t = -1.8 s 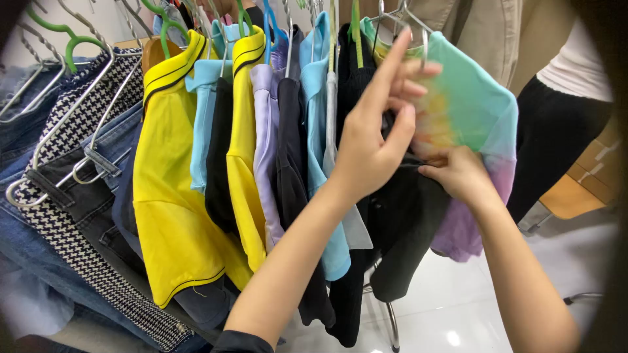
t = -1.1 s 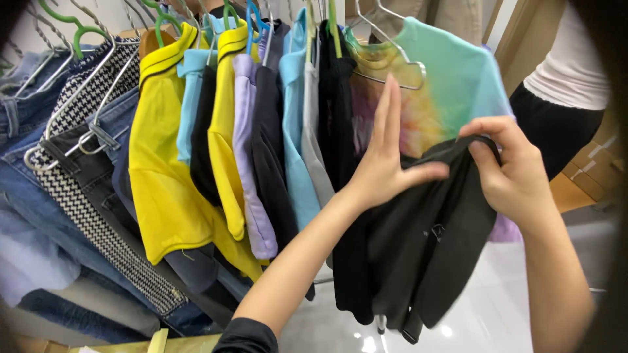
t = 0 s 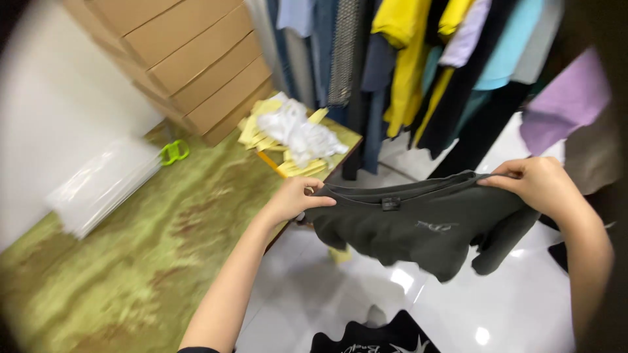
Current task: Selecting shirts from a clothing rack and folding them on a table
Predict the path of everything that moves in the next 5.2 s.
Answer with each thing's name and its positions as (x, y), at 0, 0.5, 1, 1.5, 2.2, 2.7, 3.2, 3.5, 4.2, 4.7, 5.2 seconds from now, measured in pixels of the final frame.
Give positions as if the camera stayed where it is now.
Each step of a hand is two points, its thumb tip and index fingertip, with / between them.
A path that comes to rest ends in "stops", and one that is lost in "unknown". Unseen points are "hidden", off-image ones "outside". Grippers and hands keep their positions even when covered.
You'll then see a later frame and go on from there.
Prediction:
dark green printed T-shirt: (417, 224) (308, 226) (298, 261) (328, 271) (317, 272) (331, 276) (345, 264) (346, 259) (374, 260) (393, 238) (400, 193)
left hand: (336, 202)/(310, 200) (214, 210)/(213, 215) (198, 235)/(195, 246) (303, 214)/(311, 221) (349, 250)/(346, 231) (343, 227)/(352, 226) (306, 241)/(316, 239) (330, 243)/(324, 225) (300, 241)/(303, 240) (316, 248)/(316, 244) (338, 253)/(340, 244)
right hand: (484, 183)/(487, 186) (392, 172)/(394, 180) (373, 178)/(371, 178) (368, 204)/(369, 208) (343, 234)/(331, 230) (342, 216)/(349, 208) (346, 211)/(358, 200) (335, 213)/(350, 196) (399, 215)/(417, 208) (422, 164)/(435, 165) (401, 142)/(413, 139)

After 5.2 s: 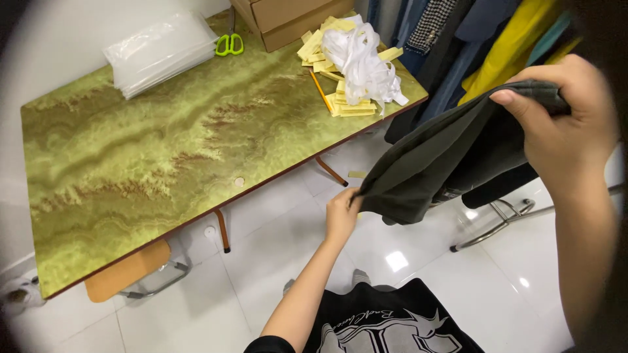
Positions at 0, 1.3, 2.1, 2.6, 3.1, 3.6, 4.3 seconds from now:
dark green printed T-shirt: (456, 157) (196, 205) (87, 161) (129, 173) (115, 169) (123, 174) (101, 168)
left hand: (358, 198)/(364, 191) (102, 297)/(101, 293) outside (51, 212)/(51, 222) (45, 211)/(41, 221) (41, 221)/(41, 217) (45, 211)/(39, 196)
right hand: (495, 88)/(513, 88) (173, 115)/(176, 111) (32, 62)/(36, 56) (100, 105)/(113, 102) (93, 122)/(86, 119) (100, 157)/(101, 150) (78, 206)/(76, 205)

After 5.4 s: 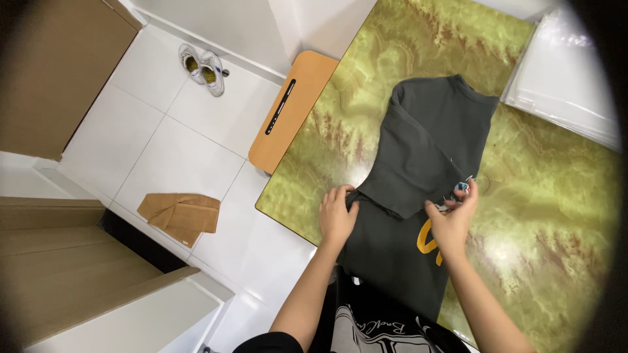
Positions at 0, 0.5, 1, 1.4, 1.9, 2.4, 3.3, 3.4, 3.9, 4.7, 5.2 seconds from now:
dark green printed T-shirt: (412, 196) (410, 195) (411, 190) (410, 187) (409, 177) (416, 172) (408, 196) (408, 198) (405, 203) (397, 217) (393, 223)
left hand: (358, 205)/(353, 192) (350, 196)/(351, 188) (352, 198)/(357, 189) (349, 198)/(353, 192) (377, 118)/(375, 114) (392, 95)/(396, 91) (402, 121)/(398, 104) (396, 124)/(403, 104) (392, 141)/(390, 137) (384, 169)/(380, 164) (373, 170)/(382, 154)
right hand: (430, 204)/(473, 181) (399, 227)/(399, 224) (391, 103)/(395, 99) (398, 86)/(402, 87) (475, 106)/(493, 98) (490, 116)/(492, 113) (469, 153)/(479, 139) (470, 155)/(476, 144) (468, 171)/(470, 174) (446, 209)/(454, 199) (444, 202)/(444, 186)

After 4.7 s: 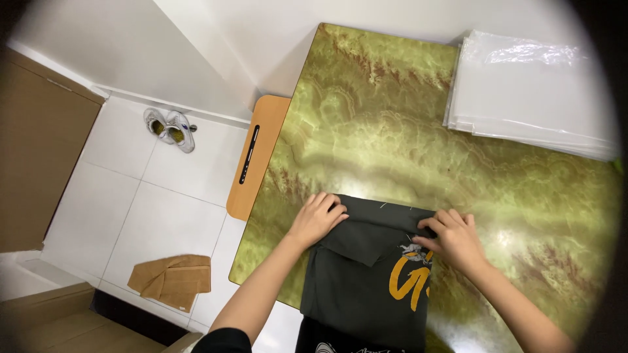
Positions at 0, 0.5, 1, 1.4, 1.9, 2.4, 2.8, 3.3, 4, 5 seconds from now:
dark green printed T-shirt: (371, 260) (370, 265) (368, 257) (364, 260) (368, 257) (366, 265) (359, 283) (356, 293) (367, 296) (367, 290)
left hand: (347, 216)/(342, 210) (339, 214)/(345, 195) (339, 209)/(343, 197) (338, 207)/(345, 180) (343, 192)/(347, 185) (337, 215)/(341, 186) (329, 251)/(335, 233) (320, 250)/(333, 225) (327, 257)/(330, 249) (338, 267)/(338, 232)
right hand: (419, 239)/(423, 228) (416, 231)/(413, 214) (418, 230)/(418, 213) (410, 228)/(416, 203) (422, 206)/(425, 196) (417, 230)/(424, 206) (412, 276)/(416, 263) (394, 283)/(406, 256) (406, 259)/(416, 249) (398, 275)/(402, 242)

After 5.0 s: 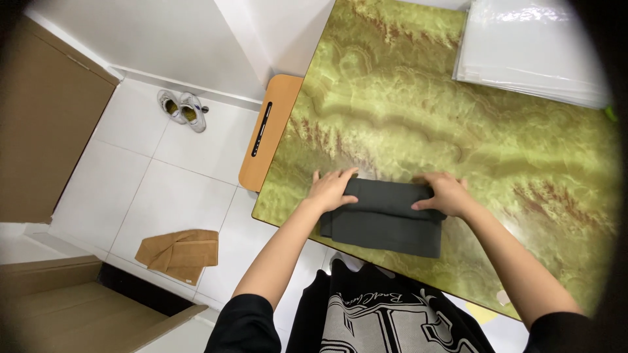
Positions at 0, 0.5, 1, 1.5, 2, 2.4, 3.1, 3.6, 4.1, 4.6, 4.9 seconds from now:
dark green printed T-shirt: (385, 214) (379, 194) (383, 195) (307, 158) (299, 159) (296, 161) (293, 164) hidden hidden hidden hidden
left hand: (356, 200)/(356, 169) (359, 209)/(356, 178) (354, 214)/(348, 196) (305, 192)/(288, 186) (298, 184)/(276, 169) (298, 186)/(277, 169) (362, 182)/(359, 155) outside outside unknown
right hand: (411, 207)/(415, 180) (407, 209)/(411, 191) (406, 211)/(402, 202) (367, 197)/(363, 175) (369, 199)/(364, 175) (368, 194)/(365, 171) (411, 246)/(426, 230) outside outside unknown

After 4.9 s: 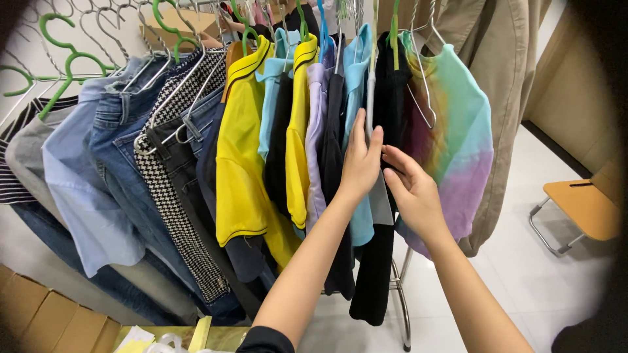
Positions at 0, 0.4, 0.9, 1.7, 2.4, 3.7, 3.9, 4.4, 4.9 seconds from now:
light gray T-shirt: (379, 191) (369, 163) (371, 180) (380, 189) (385, 204) (424, 201) (452, 231) (484, 311) (483, 315)
pale green plastic hanger: (374, 49) (374, 49) (374, 49) (373, 80) (355, 77) (415, 52) (392, 91) hidden hidden
left hand: (379, 131)/(365, 112) (369, 92)/(364, 73) (387, 119)/(372, 125) (382, 131)/(370, 143) (377, 134)/(369, 122) (419, 78)/(425, 78) (405, 149)/(389, 121) (428, 331)/(442, 323) (377, 344)/(380, 352)
right hand: (386, 172)/(388, 147) (368, 140)/(377, 130) (378, 141)/(382, 139) (384, 154)/(385, 151) (379, 153)/(376, 146) (460, 136)/(457, 130) (509, 156)/(500, 155) (556, 237)/(542, 243) (583, 284)/(575, 293)

